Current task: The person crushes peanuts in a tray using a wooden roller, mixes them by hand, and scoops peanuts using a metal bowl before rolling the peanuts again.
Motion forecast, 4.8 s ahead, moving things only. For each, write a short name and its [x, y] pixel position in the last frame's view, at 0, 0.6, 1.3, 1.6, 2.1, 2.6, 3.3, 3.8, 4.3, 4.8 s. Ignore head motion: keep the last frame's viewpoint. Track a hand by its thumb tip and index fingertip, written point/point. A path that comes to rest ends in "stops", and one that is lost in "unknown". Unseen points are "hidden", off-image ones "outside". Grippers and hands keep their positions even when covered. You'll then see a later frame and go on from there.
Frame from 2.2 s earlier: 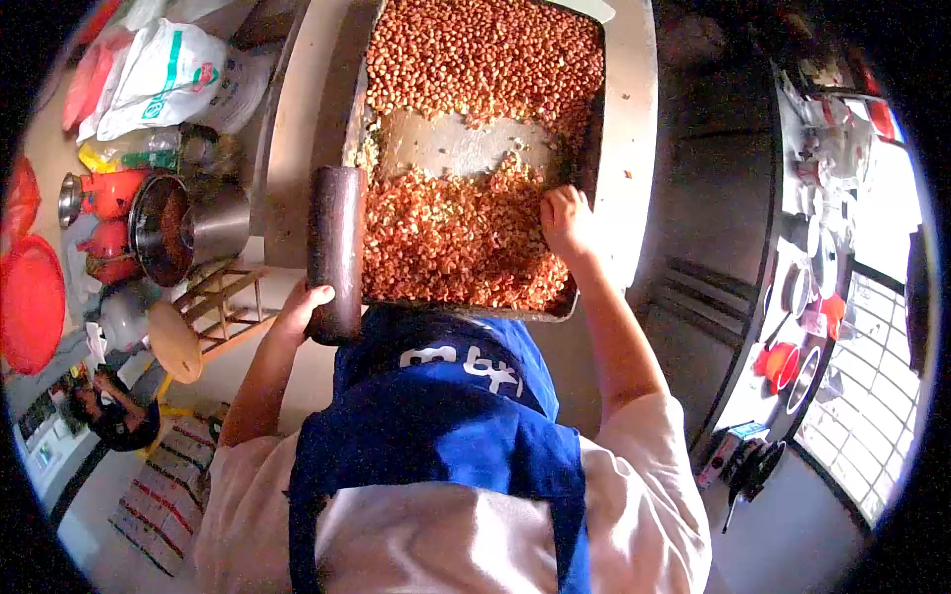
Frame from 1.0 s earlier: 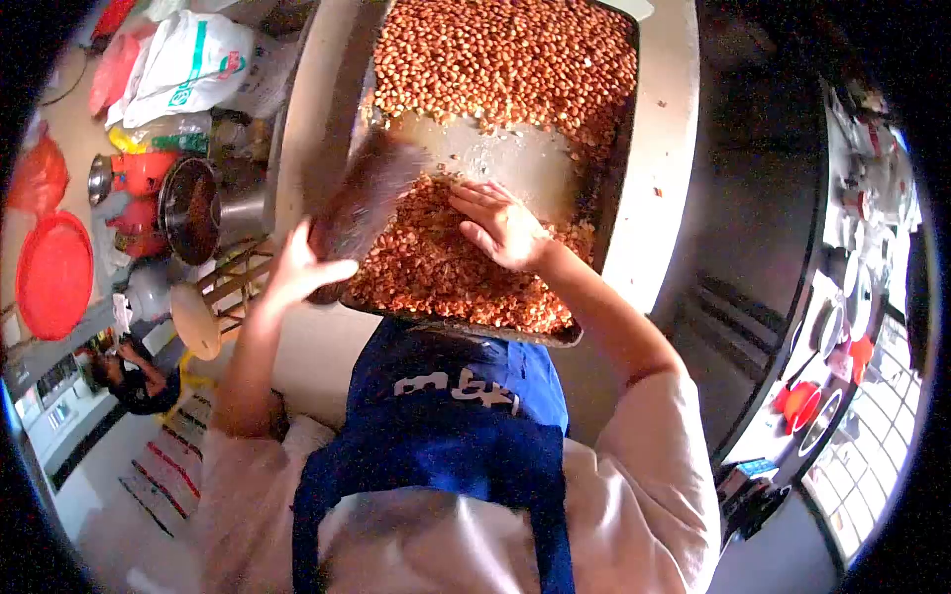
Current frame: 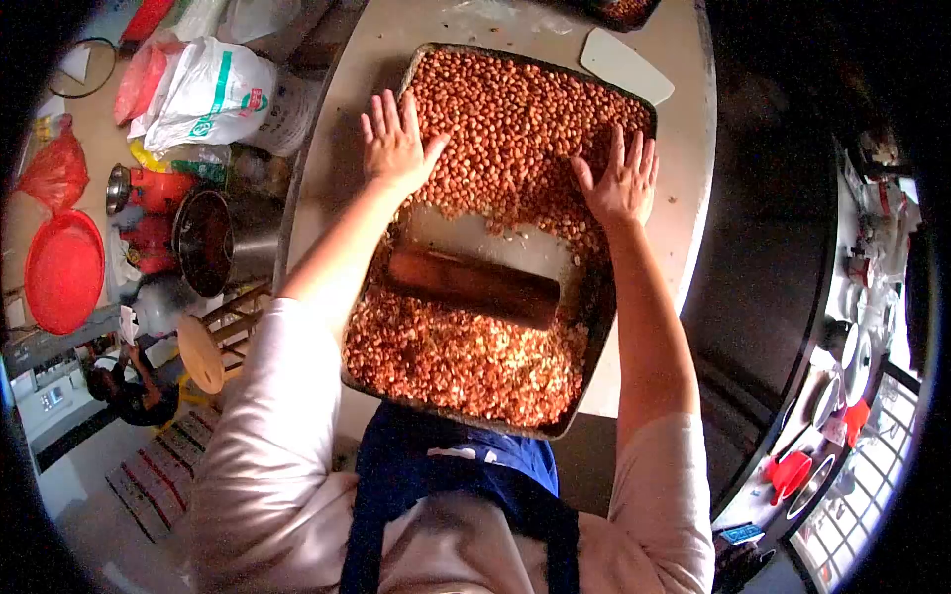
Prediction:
dark wooden roller: [473, 285] [473, 285] [473, 285] [462, 299] [458, 256] [459, 235] [441, 232] [440, 249] [445, 245] [454, 204]
left hand: [442, 131]/[404, 89] [492, 217]/[479, 142] [485, 192]/[455, 137] [438, 326]/[422, 265] [450, 251]/[431, 185] [450, 201]/[416, 137] [427, 222]/[408, 163] [415, 272]/[402, 213] [424, 278]/[411, 209] [438, 183]/[401, 120]
right hand: [575, 157]/[624, 123] [522, 195]/[554, 153] [512, 183]/[549, 149] [489, 325]/[513, 280] [480, 242]/[522, 215] [469, 190]/[520, 173] [458, 219]/[494, 170] [451, 274]/[486, 231] [463, 261]/[494, 228] [468, 171]/[519, 135]

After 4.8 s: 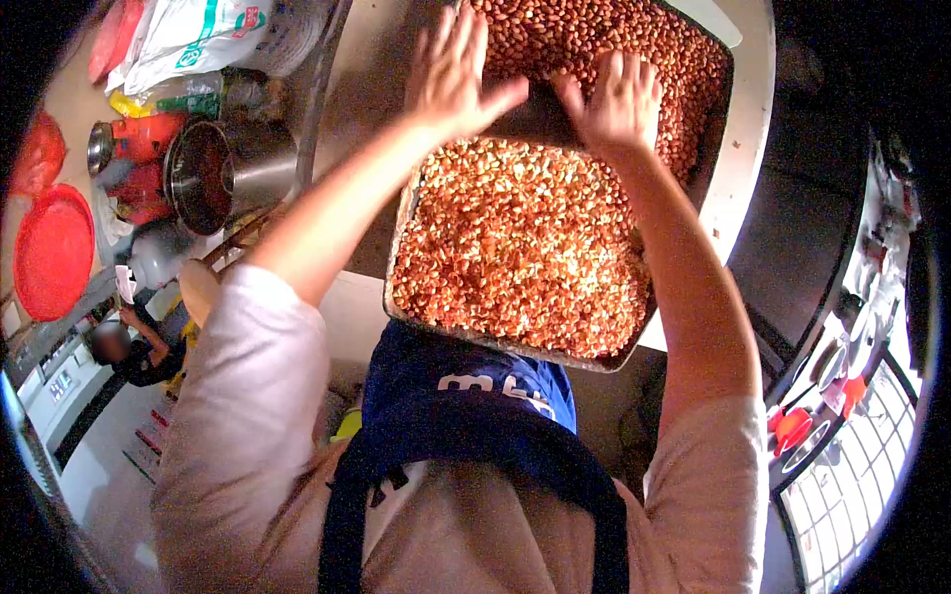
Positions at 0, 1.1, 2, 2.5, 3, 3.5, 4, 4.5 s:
dark wooden roller: [535, 114] [613, 192] [625, 169] [613, 200] [621, 184] [629, 150] [639, 119] [634, 130]
left hand: [523, 88]/[478, 13] [614, 212]/[606, 131] [636, 164]/[629, 90] [600, 256]/[612, 190] [621, 244]/[619, 171] [656, 139]/[624, 53] [649, 73]/outside [649, 111]/[630, 34]
right hand: [554, 79]/[611, 51] [627, 198]/[658, 172] [658, 150]/[690, 124] [627, 225]/[663, 197] [646, 200]/[672, 173] [652, 111]/[698, 91] [675, 60]/[700, 43] [658, 98]/[696, 75]

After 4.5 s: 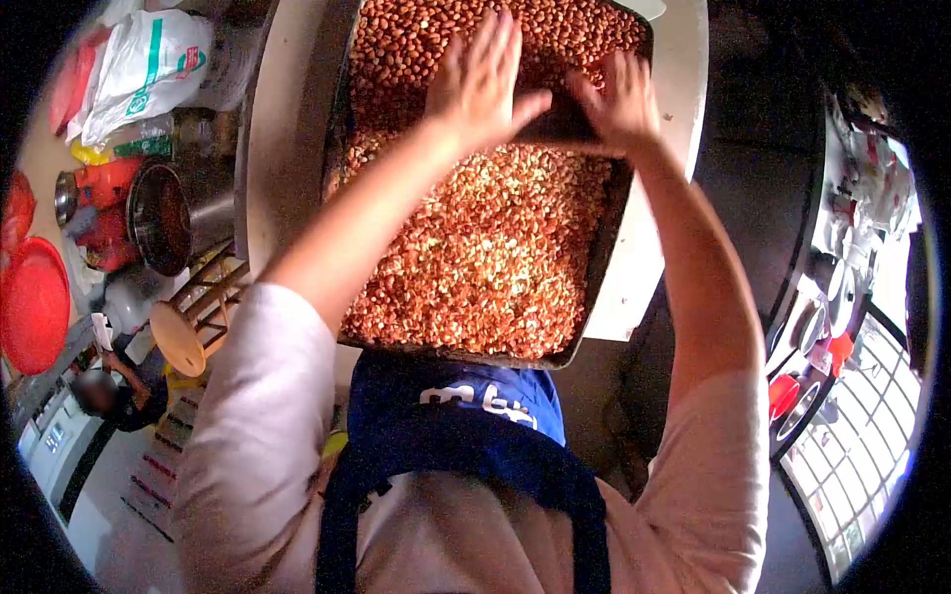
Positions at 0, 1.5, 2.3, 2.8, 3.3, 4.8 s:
dark wooden roller: [547, 120] [546, 149] [430, 112] [429, 104] [452, 114] [428, 163]
left hand: [550, 97]/[518, 22] [536, 182]/[535, 115] [414, 54]/[358, 6] [419, 27]/outside [469, 94]/[422, 8] [418, 207]/[386, 131]
right hand: [570, 83]/[610, 51] [570, 176]/[600, 115] [440, 56]/outside [461, 36]/outside [483, 76]/[539, 42] [443, 200]/[473, 137]

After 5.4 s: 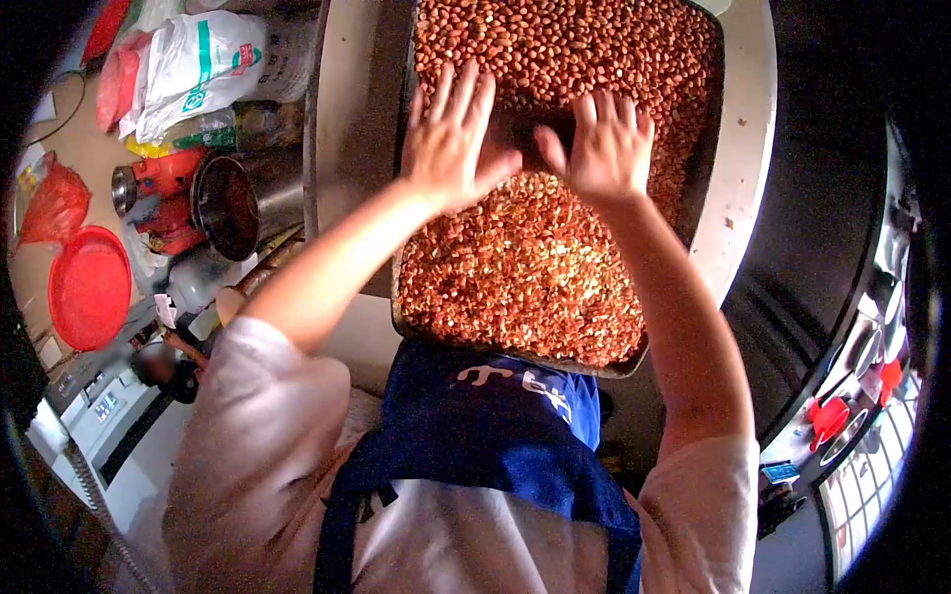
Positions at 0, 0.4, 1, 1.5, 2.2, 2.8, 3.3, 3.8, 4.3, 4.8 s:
dark wooden roller: [520, 141] [521, 169] [506, 111] [503, 139] [517, 100] [591, 179] [618, 151] [624, 127] [629, 108] [630, 102]
left hand: [521, 161]/[488, 72] [519, 219]/[498, 144] [494, 88]/[452, 22] [497, 163]/[466, 82] [522, 62]/outside [543, 209]/[567, 169] [608, 169]/[593, 99] [628, 112]/[593, 34] [623, 66]/outside [614, 59]/outside
right hand: [538, 132]/[585, 96] [540, 204]/[570, 136] [528, 72]/[567, 17] [526, 136]/[565, 96] [534, 56]/[594, 20] [612, 219]/[649, 169] [635, 145]/[669, 104] [644, 85]/[686, 54] [649, 40]/[683, 9] [634, 38]/[670, 7]

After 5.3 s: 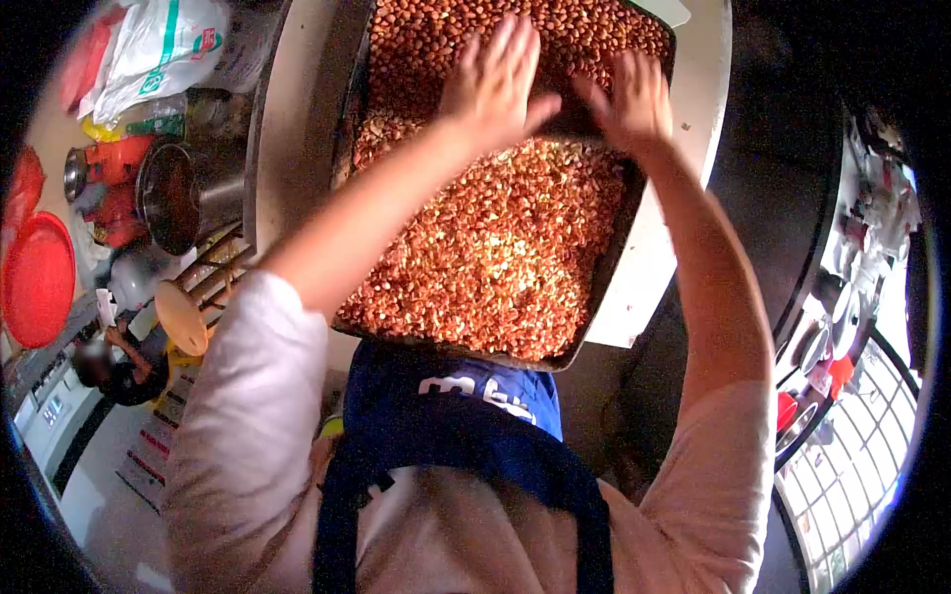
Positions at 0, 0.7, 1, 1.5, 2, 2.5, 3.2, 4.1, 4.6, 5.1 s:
dark wooden roller: [562, 113] [568, 93] [549, 162] [563, 144] [442, 151] [439, 127] [465, 136] [439, 132] [445, 139] [461, 116]
left hand: [555, 103]/[535, 33] [561, 48]/outside [545, 212]/[535, 134] [526, 162]/[546, 108] [419, 187]/[406, 117] [424, 131]/[398, 62] [465, 164]/[441, 77] [432, 165]/[416, 93] [431, 172]/[414, 95] [479, 111]/[456, 26]
right hand: [579, 81]/[621, 50] [595, 34]/[631, 13] [578, 171]/[614, 134] [565, 175]/[606, 111] [448, 187]/[479, 119] [451, 148]/[499, 89] [493, 131]/[540, 99] [455, 162]/[469, 109] [456, 173]/[488, 116] [487, 100]/[543, 72]

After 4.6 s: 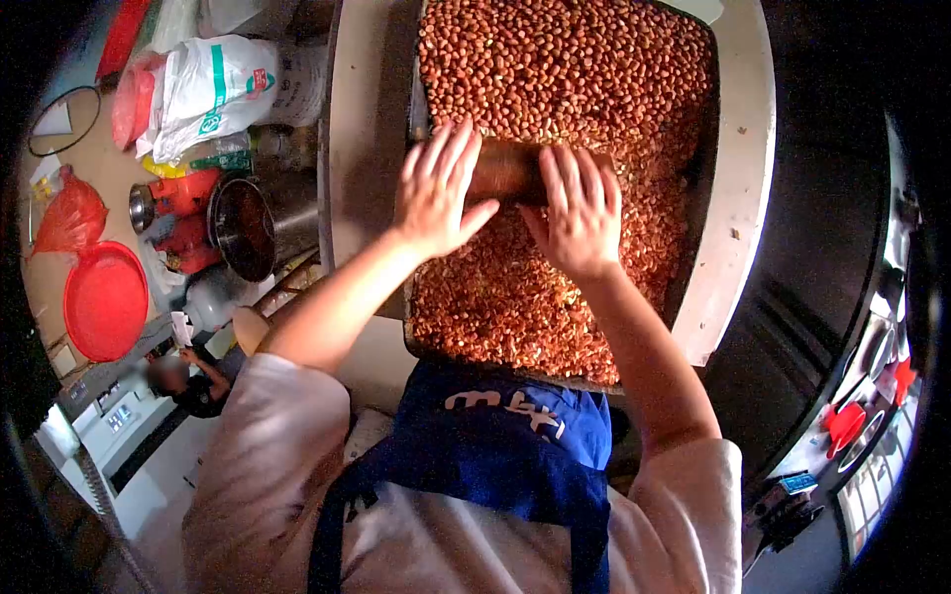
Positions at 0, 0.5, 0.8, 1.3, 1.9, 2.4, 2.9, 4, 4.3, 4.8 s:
dark wooden roller: [508, 172] [521, 148] [533, 123] [517, 170] [504, 127] [509, 119] [515, 115] [607, 185] [616, 115] [620, 111]
left hand: [499, 206]/[472, 132] [537, 142]/[500, 58] [540, 87]/[481, 22] [492, 203]/[490, 131] [504, 83]/[443, 21] [513, 77]/[461, 12] [519, 81]/[458, 16] [596, 231]/[579, 155] [601, 52]/outside [612, 59]/outside
right hand: [523, 205]/[547, 147] [544, 129]/[593, 93] [550, 65]/[609, 27] [554, 197]/[558, 128] [535, 93]/[577, 53] [538, 72]/[591, 30] [535, 75]/[579, 33] [627, 198]/[661, 164] [640, 46]/[672, 26] [646, 46]/[681, 24]

